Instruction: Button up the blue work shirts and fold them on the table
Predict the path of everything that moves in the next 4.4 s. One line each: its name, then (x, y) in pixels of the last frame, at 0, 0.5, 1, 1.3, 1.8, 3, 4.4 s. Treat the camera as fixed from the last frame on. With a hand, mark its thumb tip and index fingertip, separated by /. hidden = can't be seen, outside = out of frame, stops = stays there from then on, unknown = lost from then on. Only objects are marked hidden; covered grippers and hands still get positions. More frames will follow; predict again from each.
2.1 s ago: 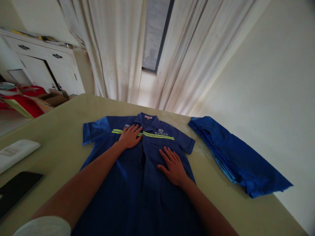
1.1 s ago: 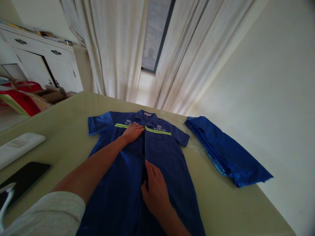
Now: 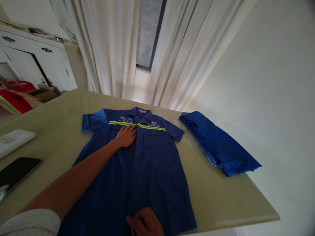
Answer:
blue work shirt with yellow reflective stripe: (135, 158) (135, 156) (138, 154) (139, 152) (141, 154) (140, 154) (138, 155)
left hand: (137, 135)/(139, 131) (138, 136)/(142, 130) (136, 130)/(140, 131) (136, 138)/(139, 139) (137, 141)/(138, 139) (141, 138)/(141, 140) (140, 137)/(140, 138)

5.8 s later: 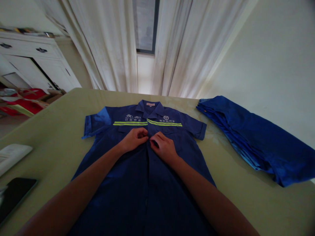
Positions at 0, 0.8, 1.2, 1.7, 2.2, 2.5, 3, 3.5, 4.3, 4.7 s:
blue work shirt with yellow reflective stripe: (148, 161) (148, 161) (148, 161) (148, 162) (149, 171) (154, 176) (150, 174) (149, 174) (148, 172) (149, 170)
left hand: (150, 138)/(148, 138) (149, 137)/(148, 132) (151, 138)/(145, 141) (149, 134)/(145, 140) (146, 133)/(147, 129) (152, 161)/(153, 155) (145, 167)/(149, 165) (148, 170)/(153, 170) (147, 167)/(150, 168) (149, 169)/(151, 168)
right hand: (152, 141)/(149, 141) (151, 141)/(149, 140) (150, 143)/(152, 139) (150, 142)/(151, 140) (151, 163)/(153, 159) (164, 164)/(163, 160) (156, 173)/(158, 169) (153, 172)/(155, 166) (155, 170)/(153, 168) (155, 170)/(153, 169)

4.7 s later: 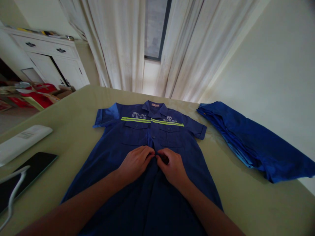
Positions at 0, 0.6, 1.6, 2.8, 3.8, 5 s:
blue work shirt with yellow reflective stripe: (153, 157) (153, 158) (150, 158) (149, 157) (151, 145) (151, 145)
left hand: (153, 155)/(154, 156) (153, 156)/(155, 156) (154, 153)/(153, 150) (149, 151)/(154, 144) (147, 162)/(148, 163) (149, 162)/(153, 161)
right hand: (158, 157)/(156, 157) (158, 156)/(156, 156) (156, 156)/(155, 155) (156, 152)/(158, 152) (154, 169)/(153, 158) (160, 163)/(156, 153)

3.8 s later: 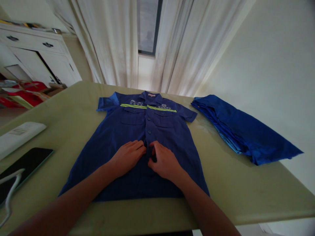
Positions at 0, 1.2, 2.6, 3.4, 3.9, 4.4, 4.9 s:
left hand: (143, 152)/(144, 154) (144, 152)/(149, 151) (144, 152)/(145, 151) (146, 148)/(145, 146) (146, 149)/(144, 148) (146, 153)/(145, 145) (145, 153)/(145, 152)
right hand: (150, 159)/(149, 148) (156, 153)/(152, 145) (151, 149)/(148, 153) (149, 150)/(148, 151) stops

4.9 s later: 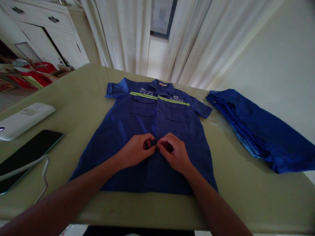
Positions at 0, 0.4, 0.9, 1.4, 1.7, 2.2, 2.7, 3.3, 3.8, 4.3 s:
left hand: (156, 147)/(155, 145) (158, 145)/(153, 146) (155, 147)/(153, 146) (157, 143)/(152, 148) (155, 140)/(151, 146) (157, 154)/(151, 161) (147, 188)/(149, 175) (159, 180)/(156, 180) (164, 177)/(159, 176) (164, 174)/(165, 175)
right hand: (159, 145)/(159, 145) (160, 147)/(159, 146) (159, 149)/(158, 148) (158, 150)/(159, 147) (166, 139)/(165, 139) (151, 173)/(159, 169) (170, 177)/(169, 184) (170, 177)/(173, 184) (171, 181)/(165, 180) (175, 179)/(168, 179)

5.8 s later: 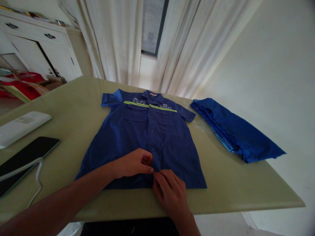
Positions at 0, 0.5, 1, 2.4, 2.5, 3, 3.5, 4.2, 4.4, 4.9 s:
blue work shirt with yellow reflective stripe: (149, 135) (149, 135) (148, 135) (148, 136) (148, 136) (149, 136) (149, 157) (148, 155) stops
left hand: (154, 173)/(150, 168) (156, 171)/(151, 168) (156, 172)/(152, 168) (156, 170)/(151, 166) (156, 170)/(151, 166) (154, 161)/(151, 156) (159, 187)/(162, 172) (104, 117)/(94, 118) (100, 114)/(95, 114) (129, 120)/(128, 113)
right hand: (158, 178)/(153, 177) (158, 179)/(153, 176) (159, 180)/(153, 179) (158, 179)/(155, 175) (159, 178)/(155, 175) (156, 179)/(159, 163) (166, 225)/(167, 220) (146, 142)/(148, 128) (128, 131)/(131, 119) (143, 120)/(141, 112)

